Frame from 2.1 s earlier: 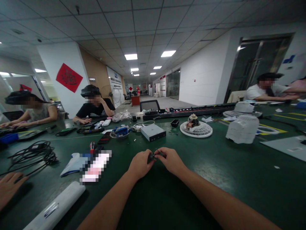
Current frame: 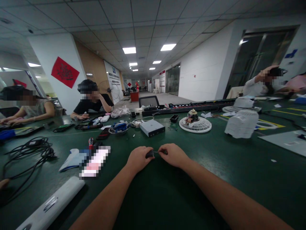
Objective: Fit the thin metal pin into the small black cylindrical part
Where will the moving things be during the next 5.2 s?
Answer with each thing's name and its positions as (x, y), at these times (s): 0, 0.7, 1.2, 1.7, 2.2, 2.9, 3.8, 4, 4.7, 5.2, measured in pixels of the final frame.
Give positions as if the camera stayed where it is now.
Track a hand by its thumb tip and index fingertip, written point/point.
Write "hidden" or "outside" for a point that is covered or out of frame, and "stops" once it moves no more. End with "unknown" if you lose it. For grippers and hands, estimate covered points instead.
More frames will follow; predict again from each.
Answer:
thin metal pin tool: (159, 152) (159, 152) (159, 150) (160, 145) (161, 146) (160, 148) (158, 147) (158, 151) stops
left hand: (153, 158)/(153, 151) (148, 154)/(147, 148) (151, 154)/(151, 150) (156, 157)/(155, 149) (155, 157)/(154, 149) (154, 156)/(154, 149) (152, 155)/(152, 148) (151, 154)/(150, 147) (153, 157)/(153, 150) (149, 155)/(153, 148)
right hand: (160, 153)/(158, 154) (156, 158)/(159, 154) (159, 151)/(158, 152) (157, 151)/(155, 151) (156, 151)/(158, 149) (157, 149)/(156, 150) (158, 146)/(157, 148) (159, 151)/(157, 152) (159, 154)/(158, 155) (159, 153)/(164, 157)

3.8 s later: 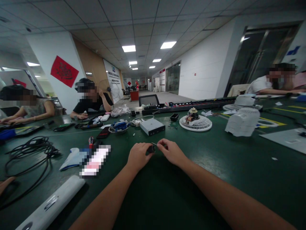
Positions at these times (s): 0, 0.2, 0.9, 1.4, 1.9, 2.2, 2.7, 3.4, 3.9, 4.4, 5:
thin metal pin tool: (158, 146) (158, 149) (158, 152) (159, 150) (159, 152) (160, 147) (161, 148) (161, 145) (157, 151) (157, 152) (158, 149)
left hand: (152, 153)/(152, 146) (151, 153)/(150, 146) (152, 156)/(153, 149) (149, 153)/(153, 147) (148, 152)/(150, 146) (148, 153)/(151, 147) (155, 159)/(156, 152) (151, 155)/(152, 148) (151, 154)/(152, 148) (150, 153)/(152, 148) (149, 152)/(152, 147)
right hand: (158, 145)/(157, 147) (159, 149)/(157, 151) (159, 153)/(158, 154) (159, 152)/(164, 156) (159, 157)/(161, 155) (158, 151)/(157, 147) (158, 152)/(157, 151) (159, 148)/(160, 144) (160, 151)/(158, 152) (159, 152)/(157, 153) (160, 151)/(160, 152)

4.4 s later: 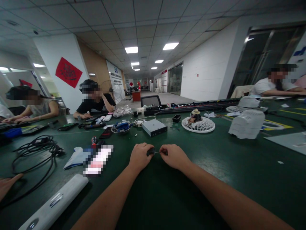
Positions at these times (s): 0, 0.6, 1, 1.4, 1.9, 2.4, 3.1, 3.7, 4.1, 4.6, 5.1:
thin metal pin tool: (159, 153) (160, 150) (162, 152) (162, 148) (161, 149) (162, 147) (160, 151) (161, 153) (162, 157) (161, 150) (164, 145)
left hand: (152, 154)/(154, 148) (151, 153)/(154, 148) (150, 153)/(152, 147) (155, 155)/(156, 150) (157, 158)/(159, 151) (156, 156)/(159, 150) (155, 155)/(156, 150) (153, 155)/(156, 149) (151, 153)/(152, 147) (155, 156)/(157, 150) (155, 156)/(159, 151)
right hand: (162, 152)/(160, 154) (162, 152)/(162, 153) (162, 157)/(164, 156) (160, 150)/(157, 150) (159, 153)/(160, 154) (158, 153)/(158, 154) (163, 151)/(161, 151) (162, 153)/(160, 154) (160, 162)/(164, 159) (160, 153)/(157, 152) (159, 154)/(160, 152)

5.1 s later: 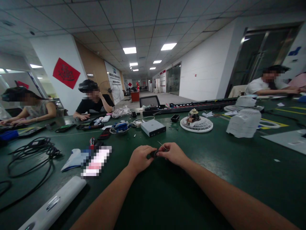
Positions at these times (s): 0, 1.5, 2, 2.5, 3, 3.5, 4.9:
small black cylindrical part: (153, 154) (154, 155) (152, 152) (152, 154) (153, 156) (153, 155) (149, 149)
thin metal pin tool: (162, 146) (158, 151) (159, 151) (159, 154) (159, 155) (159, 152) (159, 152)
left hand: (154, 156)/(157, 151) (154, 159)/(155, 155) (153, 155)/(154, 148) (152, 156)/(155, 150) (153, 158)/(156, 151) (152, 156)/(156, 148) (148, 152)/(150, 142)
right hand: (157, 154)/(159, 153) (158, 155)/(157, 153) (162, 152)/(159, 152) (161, 155)/(159, 156) (162, 154)/(162, 159) (162, 154)/(161, 157) (159, 154)/(160, 155)

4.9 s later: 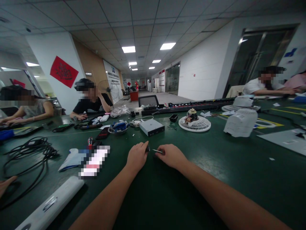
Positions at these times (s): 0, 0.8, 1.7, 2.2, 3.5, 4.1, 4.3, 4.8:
small black cylindrical part: (147, 149) (152, 152) (153, 155) (151, 153) (152, 153) (149, 152) (151, 152) (152, 153)
thin metal pin tool: (158, 151) (160, 145) (160, 147) (155, 150) (160, 152) (158, 152) (160, 147) (162, 144)
left hand: (146, 151)/(148, 142) (154, 157)/(154, 149) (155, 160)/(156, 151) (152, 156)/(153, 149) (151, 156)/(153, 150) (150, 154)/(151, 148) (152, 156)/(153, 149) (154, 157)/(154, 150)
right hand: (157, 154)/(158, 154) (157, 150)/(156, 150) (158, 154)/(154, 152) (156, 152)/(154, 148) (160, 155)/(159, 155) (157, 156)/(156, 154) (157, 151)/(155, 150) (157, 151)/(157, 151)

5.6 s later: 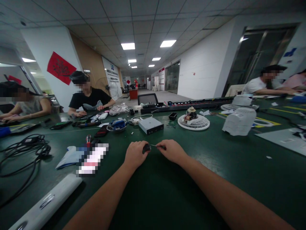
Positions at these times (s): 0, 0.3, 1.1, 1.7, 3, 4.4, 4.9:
small black cylindrical part: (147, 148) (148, 149) (149, 150) (150, 151) (151, 149) (149, 156) (147, 155)
thin metal pin tool: (156, 146) (156, 145) (156, 150) (158, 150) (158, 148) (162, 141) (158, 152)
left hand: (148, 151)/(148, 145) (149, 151)/(149, 146) (148, 151)/(150, 147) (149, 153)/(152, 147) (152, 153)/(153, 148) (149, 158)/(149, 160) (148, 155)/(147, 157)
right hand: (158, 148)/(155, 148) (157, 147)/(153, 145) (158, 152)/(153, 151) (158, 152)/(155, 152) (155, 150)/(154, 150) (157, 147)/(157, 150) (162, 154)/(156, 155)

